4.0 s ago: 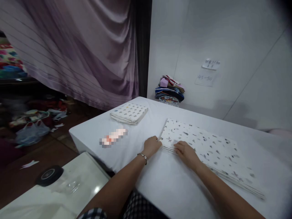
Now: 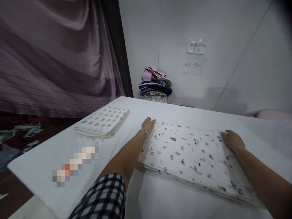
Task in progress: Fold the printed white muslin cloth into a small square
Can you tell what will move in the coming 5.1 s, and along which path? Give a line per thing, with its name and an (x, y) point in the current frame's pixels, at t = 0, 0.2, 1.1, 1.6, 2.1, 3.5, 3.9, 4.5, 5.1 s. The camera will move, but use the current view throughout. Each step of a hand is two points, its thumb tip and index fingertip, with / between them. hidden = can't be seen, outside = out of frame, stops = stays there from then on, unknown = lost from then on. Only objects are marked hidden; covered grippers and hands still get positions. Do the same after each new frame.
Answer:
white printed muslin cloth: (192, 155) (188, 153) (190, 156) (192, 164) (191, 158) (187, 158) (186, 159) (184, 156) (184, 156)
left hand: (155, 120)/(152, 120) (152, 126)/(148, 125) (146, 150)/(141, 145) (143, 161)/(137, 163) (141, 159)/(137, 161) (136, 158)/(134, 153) (136, 158)/(134, 149) (151, 155)/(148, 143) (152, 157)/(149, 144)
right hand: (223, 132)/(226, 131) (220, 140)/(221, 135) (213, 174)/(210, 160) (198, 194)/(193, 174) (204, 197)/(199, 175) (251, 193)/(254, 194) (246, 189)/(243, 172) (193, 167)/(191, 152) (149, 129)/(152, 124)

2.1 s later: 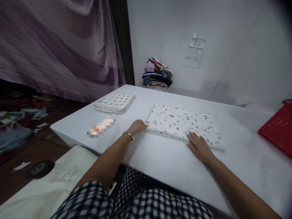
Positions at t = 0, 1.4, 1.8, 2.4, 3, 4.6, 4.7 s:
left hand: (147, 126)/(144, 128) (144, 125)/(142, 123) (144, 125)/(142, 120) (155, 124)/(152, 118) stops
right hand: (188, 145)/(187, 135) (217, 144)/(219, 145) (214, 140)/(215, 133) (183, 130)/(183, 124) (153, 108)/(154, 106) (198, 124)/(200, 120) unknown

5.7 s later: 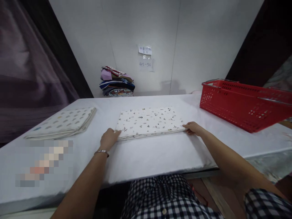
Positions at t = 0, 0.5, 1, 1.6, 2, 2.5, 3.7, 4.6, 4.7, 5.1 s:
white printed muslin cloth: (149, 122) (151, 123) (150, 123) (150, 123) (150, 123) (150, 123) (150, 123) (148, 123) (149, 123) (157, 124)
left hand: (120, 131)/(114, 133) (119, 134)/(111, 135) (141, 140)/(139, 131) (137, 140)/(138, 135) (139, 139)/(142, 135) (134, 132)/(131, 126) (133, 115)/(127, 113) (124, 119)/(121, 124) (125, 122)/(121, 126) (130, 127)/(127, 131)
right hand: (181, 125)/(185, 127) (183, 129)/(186, 131) (159, 139)/(156, 129) (156, 140)/(151, 132) (149, 143)/(144, 134) (163, 113)/(164, 109) (165, 111)/(166, 108) (177, 121)/(179, 124) (178, 123)/(179, 126) (186, 123)/(188, 124)

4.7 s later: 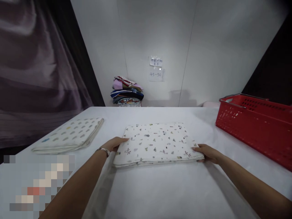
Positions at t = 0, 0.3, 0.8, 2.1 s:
white printed muslin cloth: (156, 144) (166, 146) (167, 147) (163, 151)
left hand: (131, 139)/(126, 143) (136, 147)/(132, 149) (134, 158)/(129, 156) (129, 182)/(127, 166)
right hand: (191, 147)/(193, 150) (202, 147)/(204, 149) (206, 151)/(207, 147) (132, 178)/(129, 177)

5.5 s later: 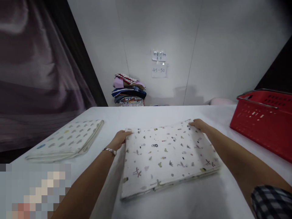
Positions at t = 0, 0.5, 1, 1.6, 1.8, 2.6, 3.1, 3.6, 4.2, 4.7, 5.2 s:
white printed muslin cloth: (165, 155) (152, 143) (156, 140) (162, 149) (161, 150) (162, 149) (162, 149) (160, 150) (159, 151) (158, 153) (158, 154)
left hand: (132, 132)/(129, 133) (125, 128)/(122, 128) (127, 147)/(116, 142) (127, 167)/(115, 156) (127, 167)/(114, 156) (127, 166)/(115, 159) (127, 158)/(116, 156) (124, 158)/(113, 155) (122, 161)/(115, 154) (116, 162)/(108, 155) (116, 165)/(108, 159)
right hand: (188, 121)/(190, 120) (172, 118)/(175, 116) (189, 132)/(192, 130) (202, 144)/(202, 139) (201, 144)/(201, 137) (166, 162)/(162, 148) (154, 154)/(154, 143) (154, 146)/(155, 137) (185, 136)/(187, 130) unknown

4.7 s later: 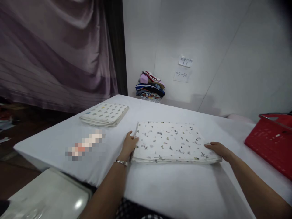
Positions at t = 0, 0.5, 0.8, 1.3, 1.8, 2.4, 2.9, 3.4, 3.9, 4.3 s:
left hand: (138, 138)/(132, 131) (139, 139)/(132, 134) (139, 149)/(132, 139) (145, 155)/(146, 152) (144, 158)/(144, 160) (143, 157)/(143, 159) (142, 160)/(146, 160) (143, 160)/(146, 161) (142, 163)/(144, 164) (142, 164)/(145, 160)

